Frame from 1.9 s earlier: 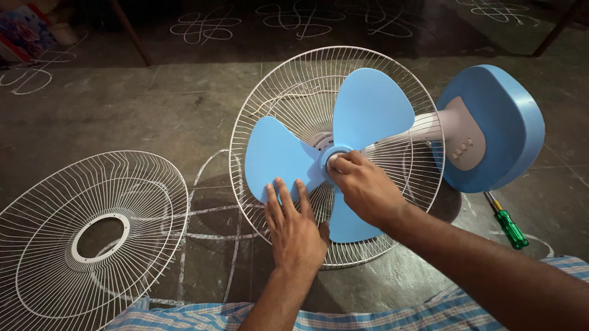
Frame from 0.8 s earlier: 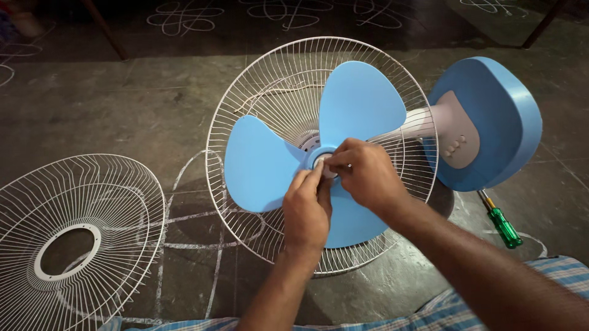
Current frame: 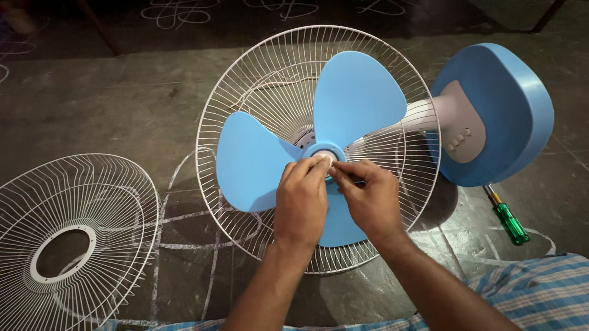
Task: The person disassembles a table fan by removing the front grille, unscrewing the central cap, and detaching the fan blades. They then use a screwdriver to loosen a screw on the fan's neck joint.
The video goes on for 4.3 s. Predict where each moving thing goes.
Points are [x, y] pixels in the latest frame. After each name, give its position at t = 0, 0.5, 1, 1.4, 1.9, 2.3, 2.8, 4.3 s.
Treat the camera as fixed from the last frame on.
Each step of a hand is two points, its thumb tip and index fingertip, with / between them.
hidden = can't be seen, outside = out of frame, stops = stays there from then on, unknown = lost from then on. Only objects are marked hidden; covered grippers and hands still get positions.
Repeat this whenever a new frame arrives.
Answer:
left hand: [325, 172]/[328, 155] [324, 169]/[319, 161] [325, 164]/[320, 157] [328, 175]/[327, 154] [323, 172]/[318, 164] [325, 170]/[318, 162] [327, 164]/[325, 151] [326, 171]/[319, 157]
right hand: [333, 173]/[334, 163] [339, 166]/[326, 161] [332, 168]/[331, 155] [341, 182]/[339, 166] [332, 176]/[326, 161] [341, 169]/[339, 149] [339, 173]/[338, 166] [334, 181]/[329, 155]

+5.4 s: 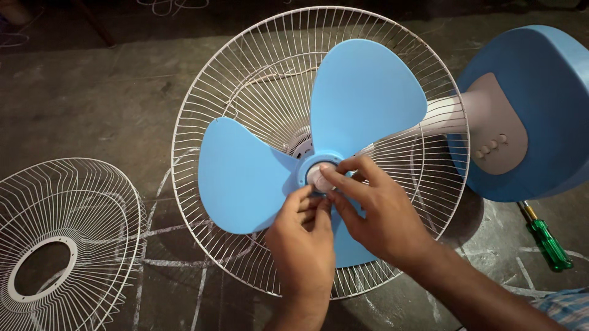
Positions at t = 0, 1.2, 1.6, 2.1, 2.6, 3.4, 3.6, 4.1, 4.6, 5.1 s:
left hand: [325, 200]/[313, 183] [316, 202]/[310, 177] [316, 191]/[317, 166] [325, 219]/[291, 180] [317, 203]/[304, 154] [326, 220]/[304, 168] [325, 208]/[305, 154] [339, 233]/[311, 182] [328, 220]/[303, 171] [320, 222]/[311, 179]
right hand: [328, 197]/[320, 168] [332, 212]/[321, 173] [331, 248]/[326, 192] [334, 214]/[348, 149] [323, 263]/[340, 192] [327, 241]/[331, 186] [317, 262]/[323, 204] [335, 225]/[351, 160] [323, 252]/[330, 194] [331, 243]/[347, 171]

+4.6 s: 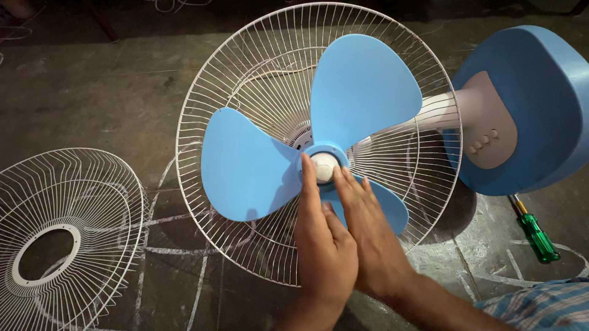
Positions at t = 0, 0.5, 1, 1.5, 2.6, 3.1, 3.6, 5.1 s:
left hand: [329, 204]/[305, 157] [320, 206]/[313, 164] [320, 195]/[314, 157] [318, 206]/[312, 162] [318, 208]/[312, 163] [315, 188]/[320, 144] [324, 203]/[309, 164] [322, 209]/[317, 162]
right hand: [323, 236]/[330, 180] [331, 228]/[348, 158] [317, 250]/[329, 182] [336, 226]/[348, 155] [332, 229]/[346, 156] [329, 245]/[334, 185] [333, 222]/[343, 157] [336, 226]/[349, 169]

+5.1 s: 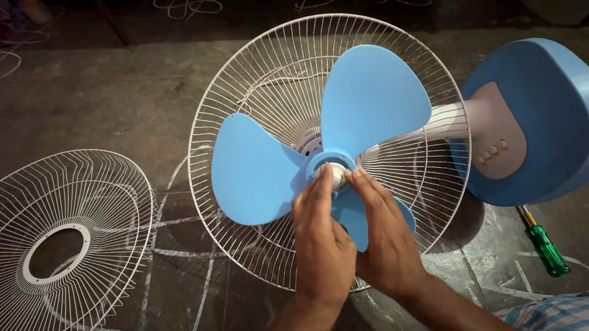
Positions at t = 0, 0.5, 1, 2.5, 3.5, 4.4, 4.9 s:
white plastic fan cap: [334, 176] [334, 174] [347, 181] [426, 217] [432, 212] [477, 228] outside
left hand: [328, 215]/[324, 167] [333, 205]/[317, 165] [338, 193]/[331, 164] [382, 213]/[392, 205] [409, 238]/[410, 207] [497, 246]/[465, 201] outside
right hand: [342, 231]/[355, 175] [340, 222]/[357, 162] [356, 206]/[359, 166] [471, 239]/[457, 214] [498, 216]/[455, 209] [533, 235]/[507, 210] outside

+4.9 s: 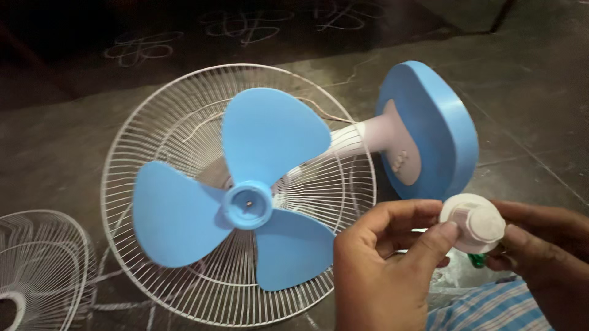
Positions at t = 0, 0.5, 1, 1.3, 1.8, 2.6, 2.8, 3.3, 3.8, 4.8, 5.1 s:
white plastic fan cap: [473, 223] [549, 218] [543, 217] [535, 219] [531, 221] [508, 224] stops
left hand: [451, 229]/[440, 214] [537, 210]/[530, 199] [542, 214]/[531, 200] [539, 215]/[531, 202] [528, 228]/[522, 208] [478, 243]/[463, 207] [413, 255]/[395, 212] [213, 235]/[215, 216] [11, 295]/[142, 215] outside/[133, 142] [121, 178]/[169, 135]
right hand: [510, 228]/[489, 207] outside/[583, 218] [571, 237]/[565, 220] [546, 239]/[553, 220] [537, 235]/[554, 219] [554, 251]/[586, 237] [570, 246]/outside outside [493, 186]/[371, 167] [360, 132]/[307, 128] [347, 137]/[302, 143]

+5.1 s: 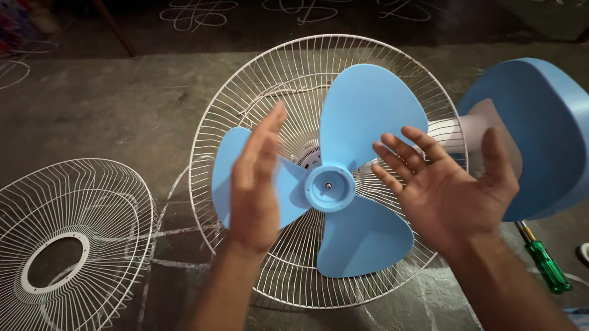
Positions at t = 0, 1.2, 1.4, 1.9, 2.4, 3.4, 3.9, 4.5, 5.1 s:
blue three-blade fan propeller: [329, 188] [332, 192] [331, 193] [335, 196] [338, 197] [334, 201] [340, 200] [286, 197] [308, 193]
left hand: [269, 139]/[277, 104] [329, 190]/[309, 168] [329, 192]/[310, 170] [330, 198]/[308, 179] [331, 199]/[311, 187] [328, 206]/[312, 186] [334, 202]/[320, 189] [286, 192]/[268, 187] [210, 187]/[126, 144]
right hand: [493, 131]/[405, 132] [339, 198]/[350, 182] [335, 196]/[346, 187] [335, 195]/[346, 187] [339, 200]/[353, 184] [341, 205]/[350, 177] [351, 205]/[356, 178] [373, 201]/[383, 170] [422, 178]/[413, 176]

